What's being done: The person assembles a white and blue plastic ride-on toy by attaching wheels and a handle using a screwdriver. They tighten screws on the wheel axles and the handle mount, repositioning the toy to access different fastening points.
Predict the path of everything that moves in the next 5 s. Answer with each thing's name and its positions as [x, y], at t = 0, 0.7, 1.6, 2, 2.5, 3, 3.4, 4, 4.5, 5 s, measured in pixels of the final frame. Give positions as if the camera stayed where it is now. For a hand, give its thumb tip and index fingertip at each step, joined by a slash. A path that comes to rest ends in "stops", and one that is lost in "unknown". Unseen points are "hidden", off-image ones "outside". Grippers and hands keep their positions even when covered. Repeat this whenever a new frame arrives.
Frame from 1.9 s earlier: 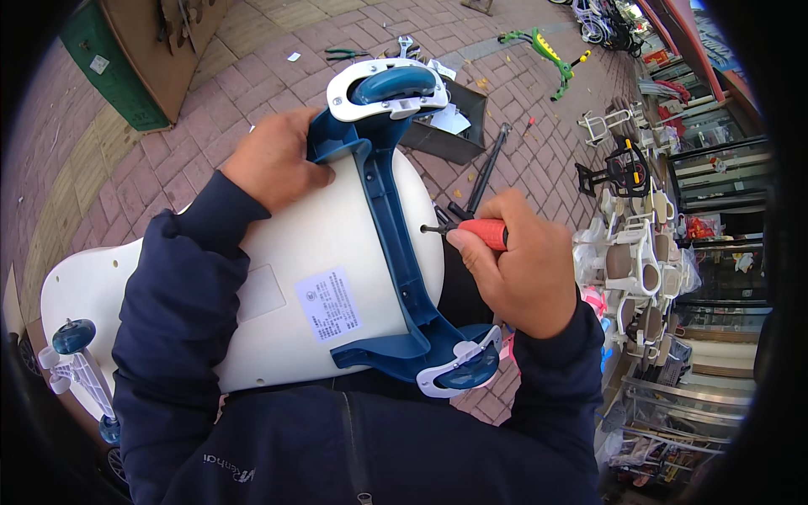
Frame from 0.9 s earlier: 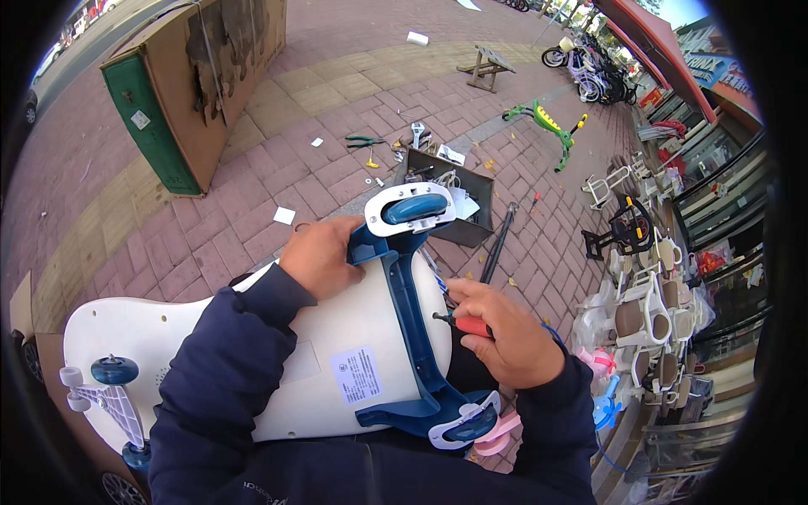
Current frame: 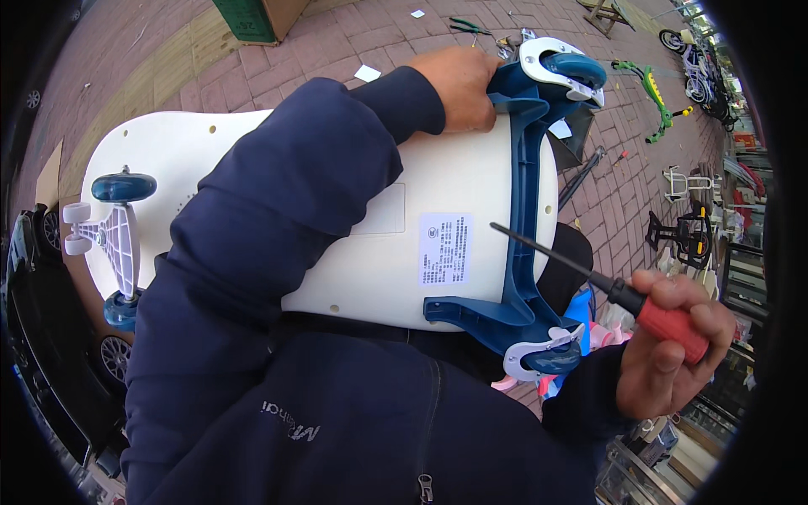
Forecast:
white and blue ride-on toy: [379, 212] [410, 202] [406, 196] [405, 197] [402, 195] [400, 194] [394, 198] [386, 193] [396, 188] [395, 187]
red-handled screwdriver: [627, 298] [375, 329] [382, 335] [375, 332] [357, 309] [359, 296] [357, 305] [497, 349] [484, 307] [472, 298]
left hand: [486, 119]/[486, 87] [488, 99]/[501, 73] [484, 90]/[494, 62] [481, 93]/[487, 67] [481, 95]/[487, 74] [478, 90]/[486, 67] [482, 103]/[491, 74] [478, 101]/[480, 73] [473, 89]/[478, 67] [471, 86]/[478, 61]
right hand: [666, 358]/[699, 292] [383, 371]/[373, 346] [377, 362]/[397, 340] [377, 344]/[385, 336] [340, 372]/[347, 340] [360, 352]/[355, 340] [353, 363]/[353, 342] [479, 369]/[501, 347] [485, 337]/[495, 310] [480, 331]/[486, 309]

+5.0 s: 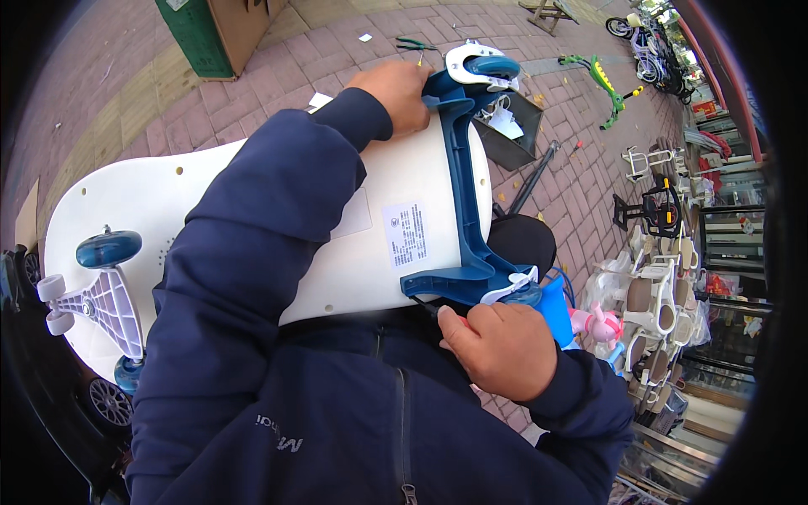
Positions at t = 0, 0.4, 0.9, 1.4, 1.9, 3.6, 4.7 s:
white and blue ride-on toy: [355, 217] [350, 215] [265, 201] [279, 214] [274, 217] [259, 212] [242, 266]
red-handled screwdriver: [439, 312] [452, 315] [585, 199] [370, 101] [362, 94] [326, 88] hidden
left hand: [416, 111]/[422, 84] [415, 108]/[423, 82] [447, 120]/[444, 101] [475, 109]/[448, 87] [474, 114]/[449, 91] [445, 134]/[437, 107] [451, 140]/[447, 112]
right hand: [452, 340]/[453, 320] [443, 335]/[458, 311] [624, 254]/[654, 204] [398, 104]/[414, 71] [382, 103]/[395, 69] [314, 89]/[343, 44] [156, 166]/[157, 121]

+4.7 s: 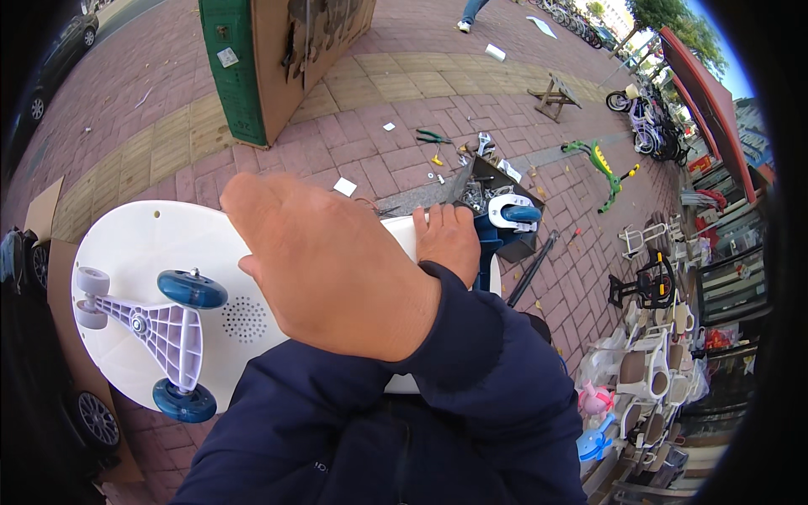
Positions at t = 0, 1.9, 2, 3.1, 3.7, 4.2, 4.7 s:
white and blue ride-on toy: [268, 331] [258, 332] [257, 331] [358, 324] stops
red-handled screwdriver: hidden hidden hidden [506, 241] [481, 208] [476, 214] [485, 211]
left hand: [461, 242]/[460, 217] [459, 242]/[461, 221] [458, 242]/[461, 220] [411, 266]/[460, 230] [417, 263]/[441, 236] [423, 262]/[448, 235] [421, 261]/[438, 238]
right hand: [244, 249]/[254, 216] [237, 244]/[255, 214] [231, 253]/[247, 209] [509, 239]/[531, 209] [466, 216]/[478, 174] [457, 220]/[476, 164] [456, 219]/[487, 160]

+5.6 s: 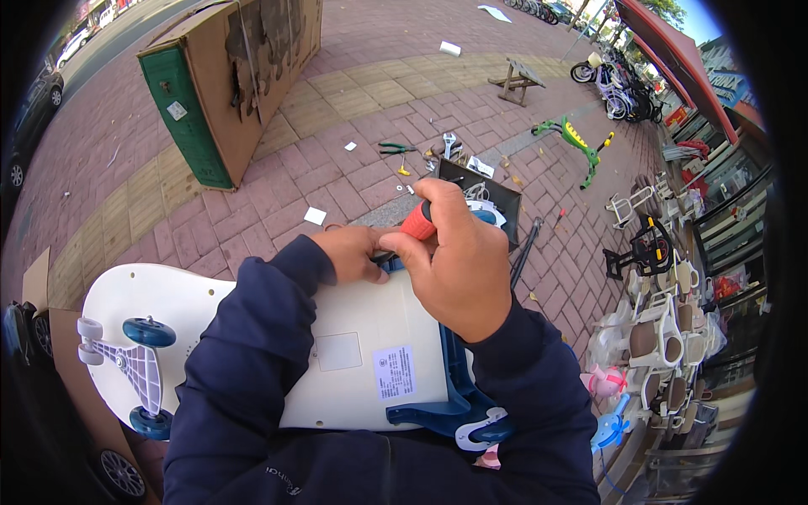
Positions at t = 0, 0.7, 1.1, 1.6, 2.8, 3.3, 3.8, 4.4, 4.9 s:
red-handled screwdriver: [414, 229] [517, 270] [498, 264] [497, 253] [479, 257] [480, 255] [494, 279] [512, 336] [505, 368]
right hand: [389, 242]/[405, 186] [519, 256]/[553, 221] [496, 256]/[525, 224] [487, 248]/[520, 210] [472, 259]/[489, 222] [474, 255]/[496, 219] [491, 282]/[521, 248] [511, 338]/[541, 306] [502, 374]/[531, 342]

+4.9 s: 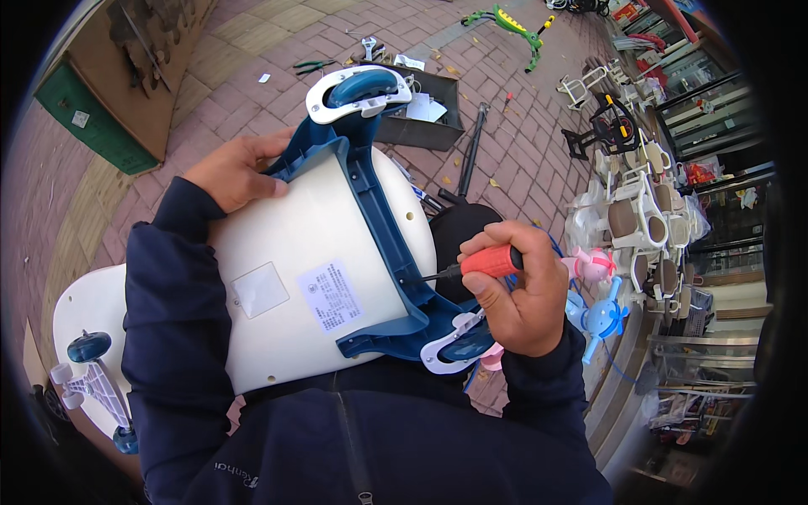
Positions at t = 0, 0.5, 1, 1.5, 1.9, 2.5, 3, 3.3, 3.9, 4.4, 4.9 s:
white and blue ride-on toy: [256, 289] [257, 290] [255, 289] [261, 284] [261, 286] [282, 259] [284, 266] [281, 269] [261, 269] [259, 271] [248, 249]
red-handled screwdriver: [463, 266] [460, 302] [460, 289] [486, 274] [434, 322] [335, 383] [299, 383] [293, 380] hidden hidden hidden
left hand: [282, 190]/[310, 148] [281, 192]/[311, 150] [280, 188]/[308, 155] [290, 179]/[305, 149] [294, 176]/[306, 149] [298, 154]/[303, 127] [304, 168]/[307, 137] [301, 169]/[306, 137] [285, 169]/[299, 136] [278, 170]/[296, 140] [258, 150]/[265, 119]
right hand: [462, 275]/[489, 227] [455, 328]/[466, 303] [451, 315]/[485, 280] [498, 276]/[530, 257] [444, 349]/[485, 297] [348, 423]/[349, 385] [315, 404]/[313, 384] [314, 410]/[294, 386] [297, 410]/[267, 406] [281, 407]/[269, 395] [280, 372]/[272, 356]

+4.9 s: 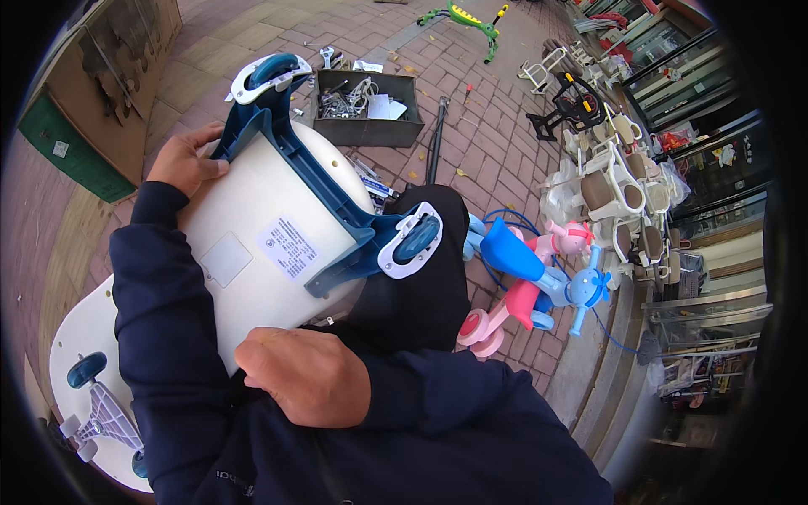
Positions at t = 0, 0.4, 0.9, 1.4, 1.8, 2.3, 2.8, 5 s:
red-handled screwdriver: hidden [322, 335] [396, 282] [374, 279] [373, 276] [364, 287] [362, 286] hidden
right hand: [257, 368]/[245, 350] [323, 375]/[347, 310] [406, 298]/[434, 238] [375, 293]/[391, 244] [378, 290]/[393, 246] [359, 315]/[374, 241] [355, 311]/[389, 261] [360, 259]/[355, 273]

